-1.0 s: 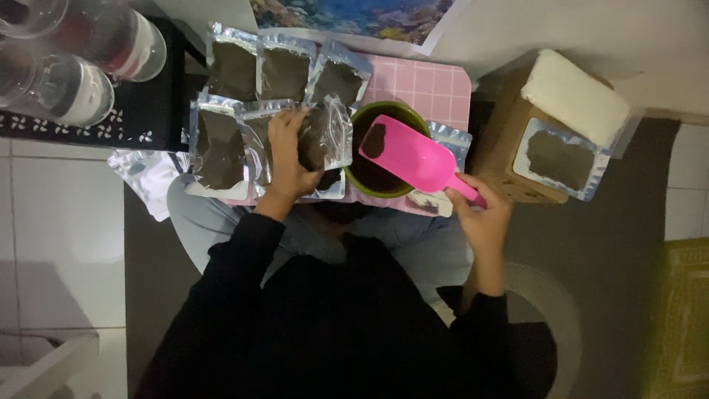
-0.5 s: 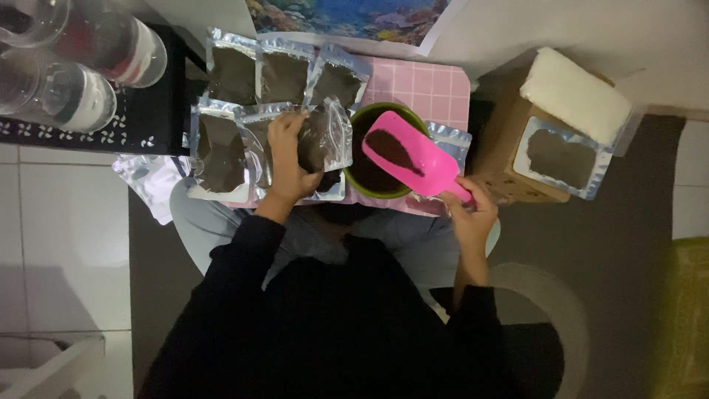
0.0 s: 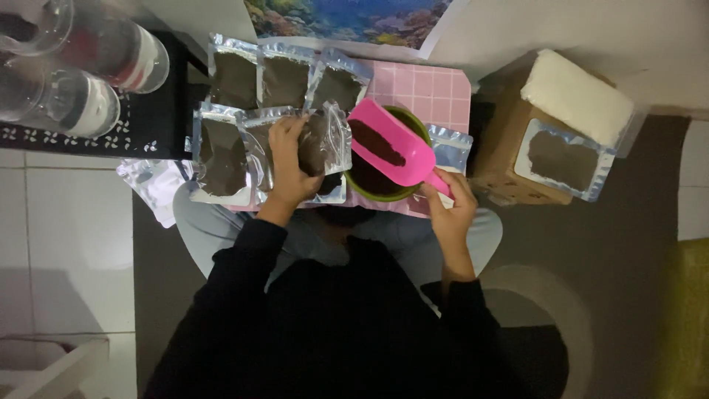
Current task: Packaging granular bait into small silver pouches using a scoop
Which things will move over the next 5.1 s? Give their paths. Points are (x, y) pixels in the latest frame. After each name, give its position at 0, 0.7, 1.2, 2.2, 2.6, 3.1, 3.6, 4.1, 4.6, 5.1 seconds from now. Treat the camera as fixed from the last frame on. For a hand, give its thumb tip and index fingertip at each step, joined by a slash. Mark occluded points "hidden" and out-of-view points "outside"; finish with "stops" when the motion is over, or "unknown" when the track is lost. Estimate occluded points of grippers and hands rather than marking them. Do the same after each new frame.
pink plastic scoop: (395, 147) (396, 147) (413, 148) (417, 148) (418, 148) (417, 146) (414, 148) stops
silver pouch of granular bait: (323, 142) (325, 142) (327, 142) (334, 148) stops
right hand: (419, 184)/(431, 170) (421, 183)/(432, 170) (448, 184)/(464, 170) (467, 171)/(473, 157) (469, 172)/(475, 159) (467, 171)/(473, 159) (463, 174)/(470, 160) (463, 174)/(467, 164) stops

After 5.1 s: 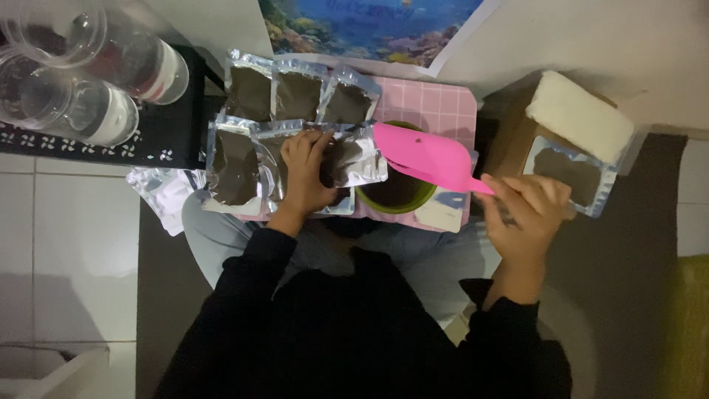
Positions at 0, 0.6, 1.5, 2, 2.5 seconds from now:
pink plastic scoop: (428, 160) (426, 155) (424, 153) (456, 159) (430, 183)
silver pouch of granular bait: (353, 158) (355, 156) (358, 154) (359, 148) (376, 141)
left hand: (335, 186)/(335, 130) (346, 180)/(336, 128) (344, 174)/(336, 128) (346, 178)/(337, 124) (379, 171)/(349, 122)
right hand: (481, 188)/(486, 178) (479, 184)/(482, 176) (473, 187)/(479, 173) (497, 191)/(511, 178) (422, 178)/(438, 140)

